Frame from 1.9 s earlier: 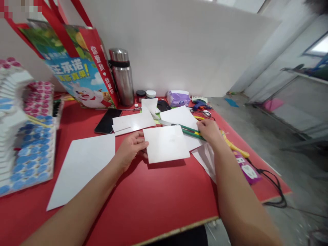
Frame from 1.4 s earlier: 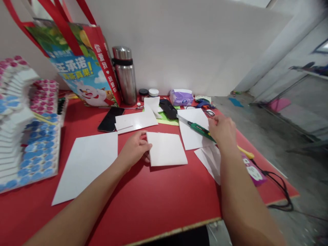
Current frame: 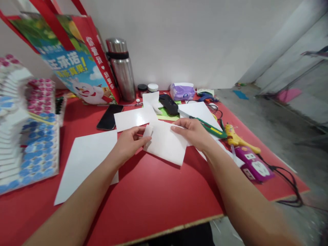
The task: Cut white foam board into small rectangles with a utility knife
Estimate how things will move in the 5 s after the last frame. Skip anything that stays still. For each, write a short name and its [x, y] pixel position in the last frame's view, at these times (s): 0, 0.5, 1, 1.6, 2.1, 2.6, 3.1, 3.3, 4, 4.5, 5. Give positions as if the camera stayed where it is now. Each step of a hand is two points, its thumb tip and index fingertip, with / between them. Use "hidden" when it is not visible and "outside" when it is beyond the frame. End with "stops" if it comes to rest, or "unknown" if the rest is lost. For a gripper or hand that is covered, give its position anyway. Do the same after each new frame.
white foam board panel: [166, 142] [164, 133] [165, 137] [164, 150] [161, 155] [161, 155] [161, 155] [161, 155] [161, 155] [161, 155] [164, 155]
small white foam rectangle: [148, 133] [145, 133] [147, 134] [142, 132] [140, 130] [141, 131] [145, 134] [149, 137] [152, 141] stops
left hand: [153, 137]/[150, 130] [148, 134]/[150, 134] [152, 132]/[150, 130] [140, 128]/[136, 137] [139, 129]/[137, 134] [140, 128]/[137, 136] [144, 130]/[141, 137] [148, 133]/[145, 140] [149, 140]/[149, 135] [146, 140]/[147, 139] [145, 139]/[146, 139]
right hand: [169, 127]/[171, 130] [170, 134]/[171, 134] [174, 124]/[174, 120] [166, 131]/[163, 132] [165, 130]/[161, 128] [154, 134]/[155, 137] [176, 123]/[173, 112] [169, 131]/[165, 116] [157, 143]/[154, 138] [158, 142]/[154, 137] [161, 139]/[153, 136]

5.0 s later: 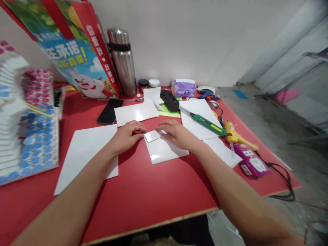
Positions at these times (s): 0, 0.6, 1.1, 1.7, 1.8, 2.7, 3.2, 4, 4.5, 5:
white foam board panel: [166, 148] [162, 150] [165, 151] [166, 155] [165, 158] [168, 158] [169, 159] [164, 145] stops
small white foam rectangle: [152, 136] [154, 141] [152, 141] [150, 142] [150, 142] [155, 146] [155, 147] [152, 133] stops
left hand: [146, 134]/[147, 134] [145, 135]/[147, 134] [145, 136]/[146, 135] [145, 135]/[146, 135] [146, 135]/[146, 136] [153, 172]/[159, 125] [153, 168]/[156, 125] [153, 141]/[151, 130] [146, 131]/[148, 132] [147, 133]/[149, 131]
right hand: [162, 135]/[154, 131] [155, 151]/[151, 135] [153, 149]/[146, 134] [148, 152]/[152, 137] [148, 155]/[155, 139] [164, 142]/[153, 134] [163, 143]/[152, 141] [160, 135]/[154, 131] [162, 134]/[154, 131] [161, 138]/[155, 133]

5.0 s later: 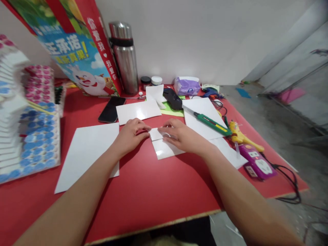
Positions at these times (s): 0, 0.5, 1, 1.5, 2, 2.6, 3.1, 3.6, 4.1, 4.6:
white foam board panel: [166, 145] [166, 145] [166, 145] [166, 145] [167, 145] [168, 148] [160, 155] [156, 145] [154, 141] [153, 140]
green utility knife: [209, 122] [209, 122] [209, 122] [209, 122] [209, 122] [209, 122] [209, 122] [209, 122] [199, 117] [199, 120]
small white foam rectangle: [156, 134] [156, 135] [156, 135] [156, 135] [157, 131] [156, 123] [171, 132] [192, 118] [188, 117] [188, 117]
left hand: [150, 132]/[152, 130] [150, 133]/[152, 131] [151, 134]/[152, 130] [151, 134]/[151, 130] [149, 128]/[155, 129] [157, 155]/[156, 125] [151, 150]/[150, 148] [152, 163]/[156, 133] [163, 153]/[157, 132] [167, 145]/[161, 129]
right hand: [164, 138]/[158, 132] [164, 138]/[159, 134] [165, 137]/[159, 134] [164, 138]/[159, 135] [164, 138]/[158, 135] [160, 139]/[159, 134] [169, 144]/[174, 142] [183, 135]/[183, 127] [200, 119]/[200, 112] [199, 121]/[201, 120]

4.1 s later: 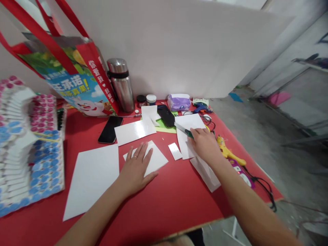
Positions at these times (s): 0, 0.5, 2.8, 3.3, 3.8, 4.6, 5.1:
green utility knife: [190, 134] [190, 136] [172, 155] [174, 156] [176, 159] [182, 166] [188, 170]
left hand: [157, 171]/[153, 150] [161, 163]/[156, 147] [162, 160]/[155, 146] stops
right hand: [190, 137]/[191, 130] [190, 138]/[192, 136] [166, 157]/[160, 149] [169, 156]/[165, 149] [171, 157]/[168, 155] [181, 166]/[176, 163] [191, 176]/[184, 168]

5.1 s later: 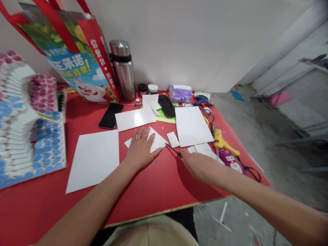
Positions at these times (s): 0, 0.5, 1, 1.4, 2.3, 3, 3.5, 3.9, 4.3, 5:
white foam board panel: [147, 143] [149, 143] [149, 143] [149, 149] [155, 152] [153, 145] [148, 146] [151, 142] [151, 142] [147, 141]
green utility knife: [184, 157] [195, 151] [174, 138] [169, 137] [180, 136] [180, 133] [224, 174] [230, 172] [174, 137] [184, 133]
thin white foam offcut strip: hidden hidden hidden hidden [169, 150] [177, 145] hidden hidden hidden hidden
left hand: [160, 147]/[154, 134] [160, 150]/[155, 133] [158, 152]/[155, 129] [157, 151]/[155, 126] [158, 165]/[161, 134] [156, 162]/[159, 131] [154, 164]/[153, 134] [158, 159]/[156, 128] [157, 159]/[155, 128] [156, 156]/[149, 131]
right hand: [188, 161]/[181, 156] [187, 151]/[189, 154] [165, 138]/[170, 137] [161, 140]/[165, 140] [169, 134]/[173, 136] [169, 137]/[174, 139] [222, 190]/[221, 194] [216, 176]/[218, 170] [163, 139]/[167, 141] [175, 139]/[181, 139]

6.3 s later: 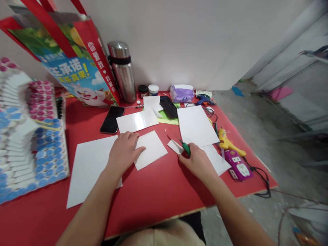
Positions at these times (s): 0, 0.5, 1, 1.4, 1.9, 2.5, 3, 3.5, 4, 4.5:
white foam board panel: [149, 150] [153, 156] [159, 164] [159, 166] [159, 166] [159, 166] [159, 166] [160, 165] [161, 164] [159, 146]
green utility knife: [187, 148] [193, 149] [189, 145] [171, 148] [164, 147] [165, 146] [164, 146] [163, 145] [182, 144] [178, 138]
small white foam rectangle: [175, 147] [179, 147] [174, 145] [158, 153] [153, 151] [153, 149] [152, 149] [153, 150] [156, 150] [153, 138]
left hand: [143, 144]/[139, 138] [143, 151]/[140, 133] [154, 165]/[143, 152] [141, 159]/[138, 143] [147, 153]/[148, 144] [146, 150]/[147, 146] [141, 148]/[146, 144] [154, 191]/[159, 152] [154, 182]/[158, 153] [160, 160]/[153, 140]
right hand: [181, 154]/[187, 154] [185, 155]/[190, 154] [179, 153]/[187, 152] [168, 158]/[173, 153] [164, 156]/[167, 152] [163, 154]/[166, 150] [163, 153]/[166, 151] [161, 154]/[164, 151] [173, 151]/[178, 148] [173, 143]/[178, 144]

